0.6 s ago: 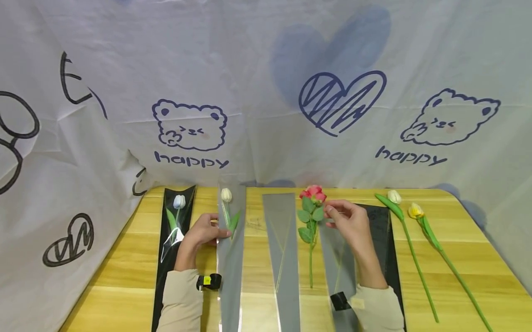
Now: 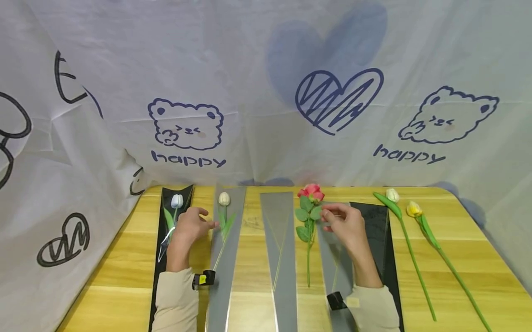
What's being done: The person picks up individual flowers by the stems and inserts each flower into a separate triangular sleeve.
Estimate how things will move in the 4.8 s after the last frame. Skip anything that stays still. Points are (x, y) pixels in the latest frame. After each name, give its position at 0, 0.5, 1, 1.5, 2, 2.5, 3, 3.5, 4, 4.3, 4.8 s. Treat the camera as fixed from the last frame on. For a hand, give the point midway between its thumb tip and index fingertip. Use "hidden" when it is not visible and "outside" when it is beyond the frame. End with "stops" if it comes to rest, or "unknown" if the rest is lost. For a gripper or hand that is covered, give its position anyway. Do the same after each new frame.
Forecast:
white tulip in gray sleeve: (224, 244) (239, 232) stops
pink rose: (309, 225) (309, 225) (310, 224) (312, 225) (314, 222) (317, 202) (323, 188) (324, 188) (329, 182) (345, 172) (386, 164)
gray triangular sleeve: (281, 251) (281, 251) (275, 252) (273, 250) (261, 247) (274, 230) (276, 234) (279, 236) (280, 240) (283, 247) (282, 248)
left hand: (218, 217) (282, 224) (281, 235) (272, 231) (268, 221) (268, 211) (263, 205) (261, 199) (264, 204) (274, 216) (280, 216)
right hand: (318, 207) (311, 223) (306, 233) (309, 235) (312, 232) (314, 214) (317, 205) (317, 204) (323, 199) (329, 192) (349, 183)

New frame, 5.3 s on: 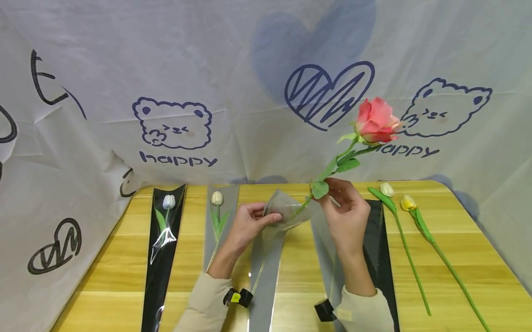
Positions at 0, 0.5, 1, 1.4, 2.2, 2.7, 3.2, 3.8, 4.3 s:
pink rose: (337, 164) (317, 172) (310, 178) (314, 183) (322, 199) (324, 199) (326, 198) (310, 206) (305, 207)
left hand: (277, 212) (284, 213) (284, 212) (285, 217) (287, 226) (287, 231) (289, 227) (292, 218) (292, 215)
right hand: (317, 186) (302, 193) (299, 197) (327, 182) (337, 182) (336, 181) (339, 181) (321, 183) (315, 189)

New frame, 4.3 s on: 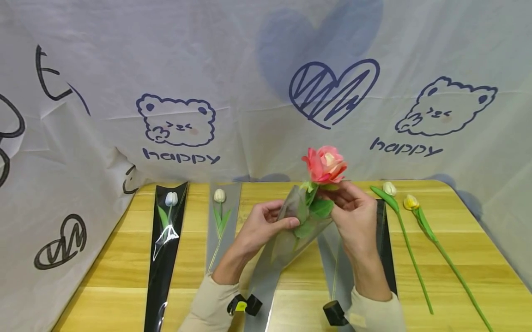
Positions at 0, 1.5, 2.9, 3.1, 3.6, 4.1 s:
pink rose: (308, 205) (302, 203) (292, 201) (285, 197) (294, 195) (284, 195)
gray triangular sleeve: (278, 253) (277, 251) (281, 252) (280, 249) (302, 249) (261, 239)
left hand: (295, 213) (288, 198) (281, 193) (276, 190) (277, 191) (262, 188)

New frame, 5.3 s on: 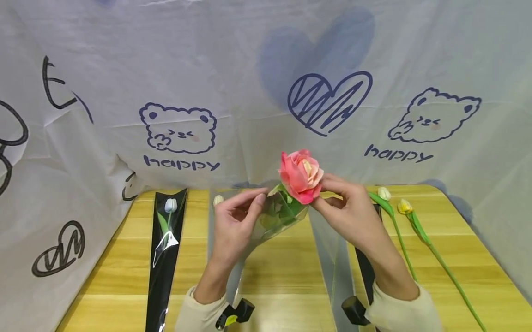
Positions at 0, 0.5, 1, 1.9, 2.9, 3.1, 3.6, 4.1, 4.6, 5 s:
pink rose: (288, 203) (290, 199) (285, 199) (287, 207) (278, 194) (280, 188) (281, 189) (289, 199) (280, 213) (281, 215)
gray triangular sleeve: hidden hidden hidden hidden hidden hidden (271, 234) (278, 240) (281, 240) (288, 237)
left hand: (264, 193) (273, 196) (271, 197) (267, 195) (254, 181) (267, 185) (274, 192) (284, 200) stops
right hand: (301, 192) (296, 185) (292, 181) (292, 190) (298, 187) (300, 181) (307, 172) (305, 164) (291, 185) (290, 186)

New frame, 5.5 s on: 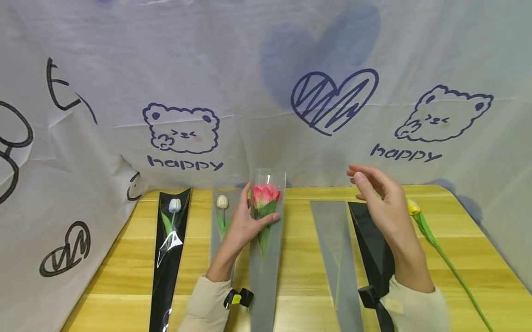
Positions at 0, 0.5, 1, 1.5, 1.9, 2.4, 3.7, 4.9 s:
pink rose: (264, 219) (259, 235) (263, 219) stops
gray triangular sleeve: (265, 251) (260, 258) (256, 234) stops
gray triangular sleeve: (338, 259) (338, 259) (338, 259) (338, 259) (308, 255) (301, 253) (296, 249) (292, 249)
white tulip: (404, 241) (404, 241) (404, 241) (404, 241) (425, 241) (416, 233) (395, 159) (387, 159)
left hand: (263, 196) (256, 213) (298, 223) (317, 223) (306, 220) (302, 221) (294, 214) (302, 211)
right hand: (344, 171) (366, 197) (397, 202) (402, 225) (397, 231) (393, 222) (363, 175) (354, 174)

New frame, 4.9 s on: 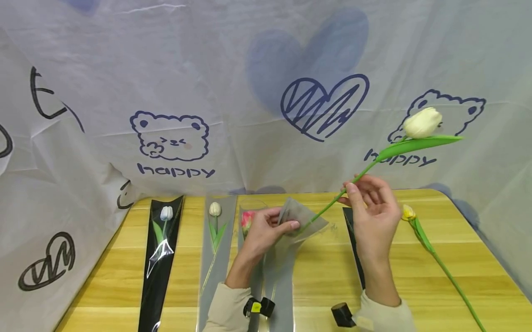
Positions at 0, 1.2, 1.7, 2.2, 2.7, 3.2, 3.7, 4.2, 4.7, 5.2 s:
gray triangular sleeve: (283, 258) (284, 257) (282, 257) (283, 257) (283, 259) (283, 260) (284, 263) (287, 262) (294, 263) (294, 261)
white tulip: (357, 180) (313, 199) (314, 202) (311, 206) (310, 212) (310, 213) (319, 219) (320, 221) (326, 217) (318, 225)
left hand: (294, 218) (299, 214) (300, 215) (302, 214) (303, 215) (303, 219) (309, 222) (309, 222) (307, 222) (302, 220)
right hand: (344, 181) (307, 202) (312, 197) (310, 201) (310, 205) (323, 195) (330, 192) (330, 193) (332, 190) (321, 197)

